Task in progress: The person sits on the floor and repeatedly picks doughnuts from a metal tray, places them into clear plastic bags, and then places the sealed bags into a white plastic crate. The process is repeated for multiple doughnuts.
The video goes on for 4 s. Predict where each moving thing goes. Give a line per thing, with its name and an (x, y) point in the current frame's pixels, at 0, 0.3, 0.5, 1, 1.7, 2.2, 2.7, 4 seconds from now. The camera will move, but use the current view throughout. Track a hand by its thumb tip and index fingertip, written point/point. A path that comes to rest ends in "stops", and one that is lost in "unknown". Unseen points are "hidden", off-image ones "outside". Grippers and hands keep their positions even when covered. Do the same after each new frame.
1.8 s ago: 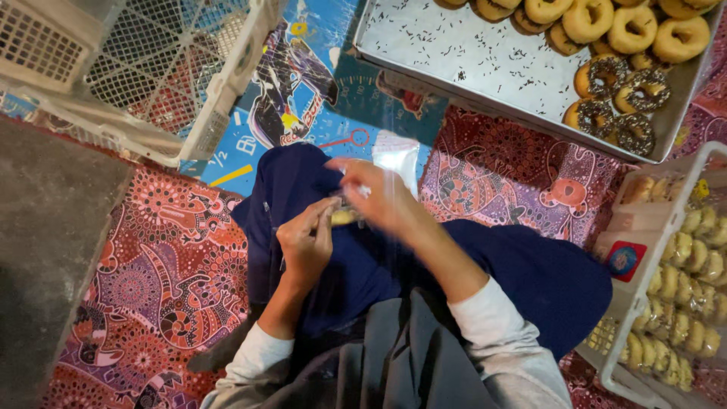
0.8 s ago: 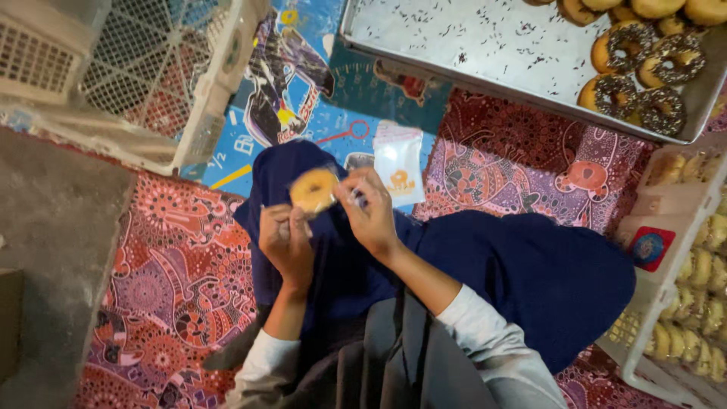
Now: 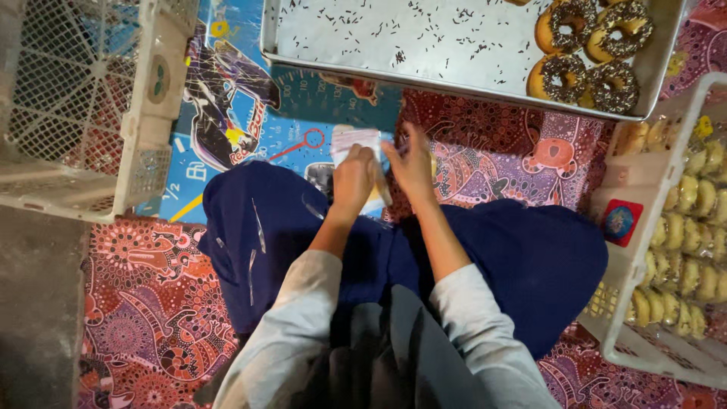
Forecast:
chocolate sprinkle doughnut: (566, 25) (566, 25) (566, 25) (566, 25) (355, 158) (350, 150) (262, 257) (274, 259)
clear plastic bag with yellow logo: (361, 165) (366, 168) (382, 167) (344, 138) (304, 132) (337, 135) (249, 266) (262, 264)
left hand: (371, 162)/(371, 159) (358, 144)/(346, 119) (372, 154)/(368, 140) (325, 113)/(325, 115) (269, 123)/(300, 107) (355, 188)/(294, 149) (251, 241)/(258, 233) (248, 250)/(254, 246)
right hand: (390, 146)/(403, 128) (383, 152)/(384, 136) (387, 161)/(386, 143) (505, 69)/(516, 67) (362, 189)/(368, 142) (349, 162)/(372, 122) (286, 251)/(287, 231) (297, 225)/(297, 226)

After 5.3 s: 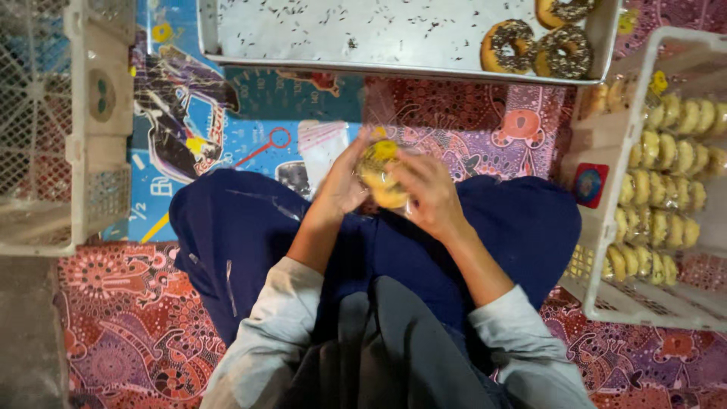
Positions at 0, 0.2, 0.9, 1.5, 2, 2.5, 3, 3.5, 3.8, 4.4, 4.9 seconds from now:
sprinkled doughnut in clear bag: (389, 191) (396, 180) (643, 169) (649, 159) stops
chocolate sprinkle doughnut: (382, 168) (388, 166) (644, 162) hidden hidden hidden hidden hidden hidden hidden hidden
chocolate sprinkle doughnut: (565, 7) (565, 7) (565, 7) (565, 7) (565, 7) (565, 7) (565, 7) outside (394, 140) (345, 139) (267, 256)
clear plastic bag with yellow logo: (382, 161) (387, 160) (645, 159) hidden hidden hidden hidden hidden hidden hidden hidden
clear plastic bag with yellow logo: (373, 136) (373, 136) (373, 136) (397, 142) (393, 126) (392, 120) (360, 122) (345, 107) (341, 107) (342, 104) (290, 214)
left hand: (364, 144)/(385, 141) (382, 154)/(377, 123) (366, 106)/(345, 86) (398, 134)/(399, 128) (402, 149)/(400, 144) (420, 158)/(419, 151) (354, 93)/(354, 91) (308, 80)/(332, 80) (299, 87)/(323, 78) (333, 198)/(278, 141) (236, 257)/(238, 252)
right hand: (405, 190)/(399, 167) (452, 157)/(457, 128) (695, 165)/(681, 162) (436, 138)/(443, 111) (422, 184)/(419, 163) (432, 169)/(429, 146) (530, 55)/(533, 59) (553, 12)/outside (404, 179)/(411, 129) (346, 167)/(362, 119) (275, 256)/(275, 238)

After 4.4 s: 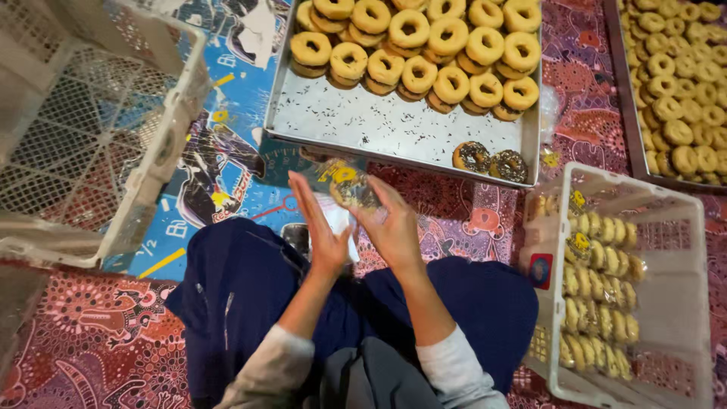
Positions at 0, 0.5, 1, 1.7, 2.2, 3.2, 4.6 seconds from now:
chocolate sprinkle doughnut: (354, 190) (273, 281) (271, 289) (268, 298) (242, 258) (395, 232) (391, 235)
chocolate sprinkle doughnut: (471, 158) (471, 158) (471, 158) (471, 158) (471, 158) (471, 158) (422, 145)
clear plastic bag with yellow logo: (345, 182) (277, 276) (247, 278) (270, 293) (243, 259) (395, 233) (391, 235)
clear plastic bag with yellow logo: hidden (318, 231) (318, 231) (318, 231) (318, 231) (334, 224) (329, 182)
left hand: (347, 220)/(312, 177) (251, 276)/(254, 272) (239, 281)/(239, 270) (211, 279)/(229, 266) (220, 279)/(222, 288) (327, 222)/(329, 220) (304, 178)/(315, 176)
right hand: (355, 208)/(370, 174) (289, 272)/(290, 258) (254, 280)/(233, 267) (271, 288)/(263, 274) (274, 252)/(273, 256) (357, 205)/(375, 190) (430, 164)/(458, 118)

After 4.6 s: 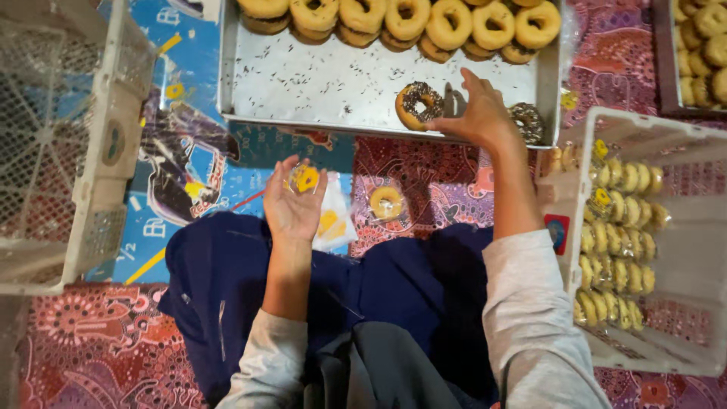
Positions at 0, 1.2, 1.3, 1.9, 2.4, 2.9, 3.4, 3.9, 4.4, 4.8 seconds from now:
chocolate sprinkle doughnut: (386, 203) (386, 203) (386, 203) (386, 203) (386, 203) (386, 203) (386, 203) (389, 206) (424, 231) (624, 258)
chocolate sprinkle doughnut: (419, 106) (304, 195) (294, 226) (229, 328) (218, 316) (245, 318) (253, 267) (386, 195) (427, 224) (625, 251)
clear plastic bag with yellow logo: (386, 203) (386, 203) (386, 203) (386, 203) (386, 203) (386, 203) (386, 203) (389, 206) (424, 231) (624, 258)
clear plastic bag with yellow logo: (303, 182) (279, 196) (277, 228) (219, 306) (210, 313) (239, 316) (251, 269) (385, 196) (431, 219) (631, 252)
left hand: (278, 167)/(291, 163) (337, 255)/(290, 214) (311, 259)/(284, 236) (215, 298)/(217, 281) (190, 303)/(199, 285) (204, 303)/(221, 290) (238, 281)/(239, 291) (390, 202)/(380, 204) (417, 243)/(426, 214) (324, 204)/(310, 188)
right hand: (430, 130)/(464, 68) (317, 221)/(322, 178) (313, 239)/(305, 206) (224, 317)/(212, 305) (293, 237)/(301, 233) (253, 281)/(245, 278) (293, 262)/(294, 262) (399, 192)/(404, 185) (435, 203)/(415, 201) (637, 250)/(626, 244)

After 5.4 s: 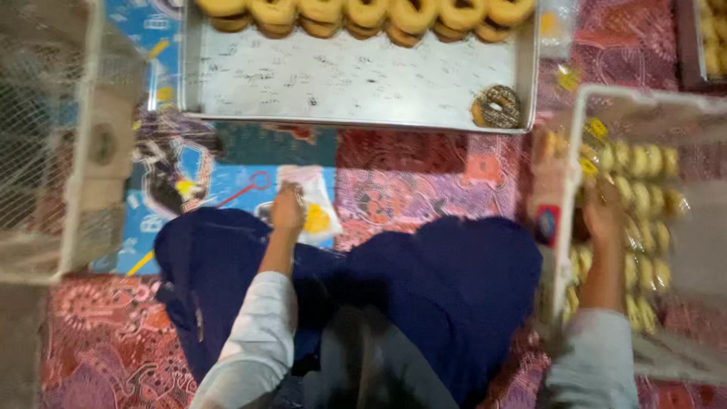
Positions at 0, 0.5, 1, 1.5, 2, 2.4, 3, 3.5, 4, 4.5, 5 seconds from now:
chocolate sprinkle doughnut: (496, 108) (496, 108) (496, 108) (492, 112) (350, 182) (281, 202) (238, 265) (199, 333) (187, 312) (231, 299) (256, 260)
clear plastic bag with yellow logo: (307, 204) (300, 201) (317, 199) (282, 189) (269, 178) (253, 191) (229, 267) (192, 318) (181, 302) (227, 293) (256, 261)
left hand: (297, 193)/(297, 191) (322, 205)/(281, 173) (329, 217)/(325, 213) (264, 173)/(273, 175) (249, 164)/(267, 160) (226, 179)/(249, 142) (257, 279)/(255, 272) (187, 301)/(193, 290) (161, 310)/(160, 291) (211, 274)/(217, 269) (235, 276)/(232, 285)
right hand: (588, 184)/(603, 178) (326, 190)/(319, 180) (325, 226)/(317, 195) (467, 131)/(528, 87) (348, 218)/(352, 151) (285, 226)/(286, 181) (267, 260)/(263, 237) (196, 316)/(190, 305) (242, 281)/(231, 266) (234, 260)/(221, 258) (282, 253)/(284, 252)

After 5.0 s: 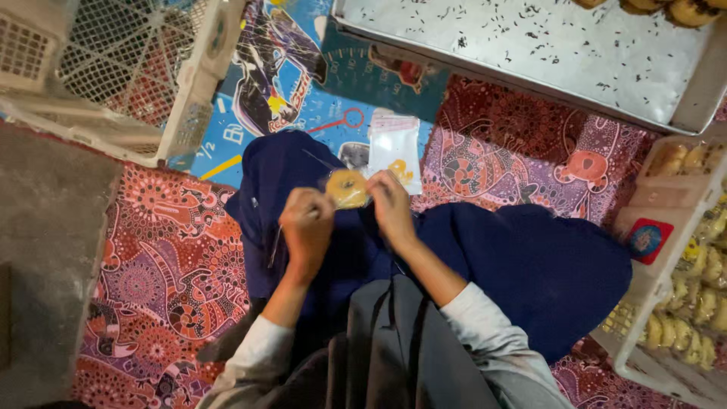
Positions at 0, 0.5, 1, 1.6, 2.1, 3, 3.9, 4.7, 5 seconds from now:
chocolate sprinkle doughnut: (348, 189) (460, 147) (465, 166) stops
chocolate sprinkle doughnut: outside outside outside outside outside (371, 124) (299, 237) (336, 194) (350, 177)
clear plastic bag with yellow logo: (348, 189) (459, 147) (465, 166) stops
clear plastic bag with yellow logo: (395, 152) (394, 148) (399, 150) (347, 114) (330, 107) (374, 113) (315, 208) (309, 220) (354, 173)
left hand: (325, 198)/(321, 207) (392, 135)/(393, 131) (382, 120)/(369, 94) (327, 93)/(320, 89) (292, 104)/(310, 96) (400, 194)/(342, 136) (289, 214)/(295, 204) (304, 214)/(310, 204) (322, 202)/(317, 180)
right hand: (370, 189)/(370, 188) (466, 140)/(487, 124) (419, 140)/(436, 109) (394, 82)/(400, 92) outside (371, 156)/(390, 101) (301, 228)/(300, 219) (327, 202)/(311, 176) (371, 186)/(365, 165)

